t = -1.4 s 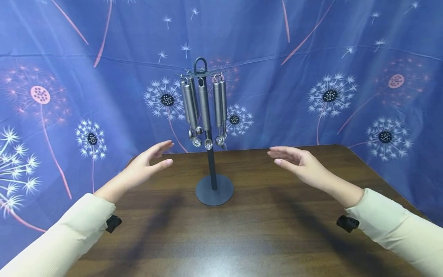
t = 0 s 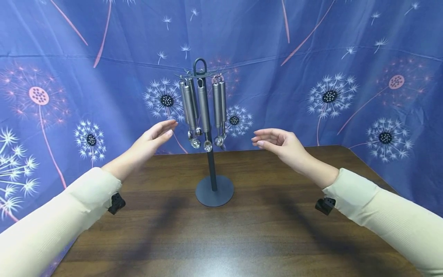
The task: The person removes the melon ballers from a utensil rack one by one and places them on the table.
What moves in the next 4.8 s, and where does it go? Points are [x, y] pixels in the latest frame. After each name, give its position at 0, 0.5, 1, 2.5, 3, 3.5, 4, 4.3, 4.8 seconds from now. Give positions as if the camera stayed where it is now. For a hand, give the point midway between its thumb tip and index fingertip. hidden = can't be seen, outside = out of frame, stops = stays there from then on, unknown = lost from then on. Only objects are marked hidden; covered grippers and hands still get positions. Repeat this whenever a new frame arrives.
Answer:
large steel scoop: [224, 111] [224, 111] [224, 111] [224, 111] [224, 111] [225, 111] [226, 111] [228, 109] [235, 113]
left hand: [176, 126] [176, 112] [175, 93] [184, 68] stops
right hand: [261, 139] [255, 130] [250, 120] [229, 107] [228, 106] [228, 106] [229, 106] [231, 104] [238, 108]

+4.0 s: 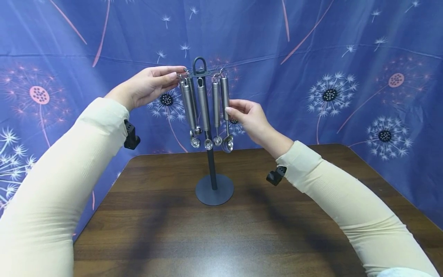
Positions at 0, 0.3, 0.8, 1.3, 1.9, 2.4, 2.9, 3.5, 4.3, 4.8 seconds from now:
large steel scoop: [226, 110] [228, 108] [235, 112] [240, 119] [245, 133] [248, 142] [248, 151] [249, 161] [250, 170] [250, 174]
right hand: [229, 105] [231, 103] [238, 107] [244, 114] [249, 126] [252, 135] [253, 144] [253, 154] [253, 163] [254, 167]

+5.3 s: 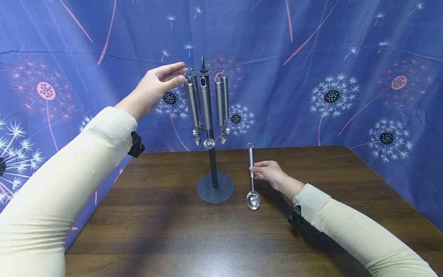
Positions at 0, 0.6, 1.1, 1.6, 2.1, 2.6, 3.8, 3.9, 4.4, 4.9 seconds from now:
large steel scoop: [251, 175] [252, 178] [252, 178] [251, 180] [250, 182] [250, 184] stops
right hand: [256, 169] [256, 171] [256, 172] [255, 173] [253, 175] [254, 178] stops

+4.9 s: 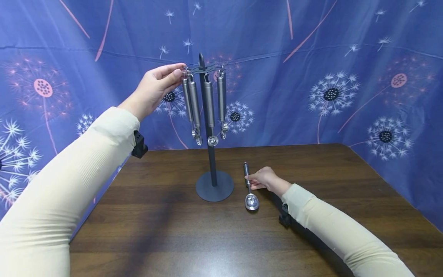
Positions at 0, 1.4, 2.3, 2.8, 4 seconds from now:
right hand: [253, 179] [258, 152] [247, 134] [238, 112] [228, 96]

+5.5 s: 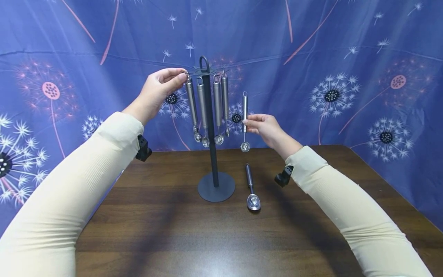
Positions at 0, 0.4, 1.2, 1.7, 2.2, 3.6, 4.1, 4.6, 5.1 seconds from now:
steel melon baller: [245, 122] [250, 131] [255, 148] [257, 155] [261, 166] [261, 181] stops
right hand: [249, 119] [254, 129] [258, 147] [261, 154] [265, 164] [266, 180] stops

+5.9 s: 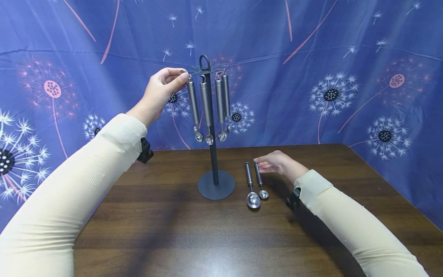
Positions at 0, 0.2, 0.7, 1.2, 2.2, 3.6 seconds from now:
steel melon baller: [227, 103] [227, 103] [227, 103] [227, 103] [226, 103] [238, 109]
right hand: [260, 162] [258, 153] [249, 132] [237, 114] [228, 100] [242, 107]

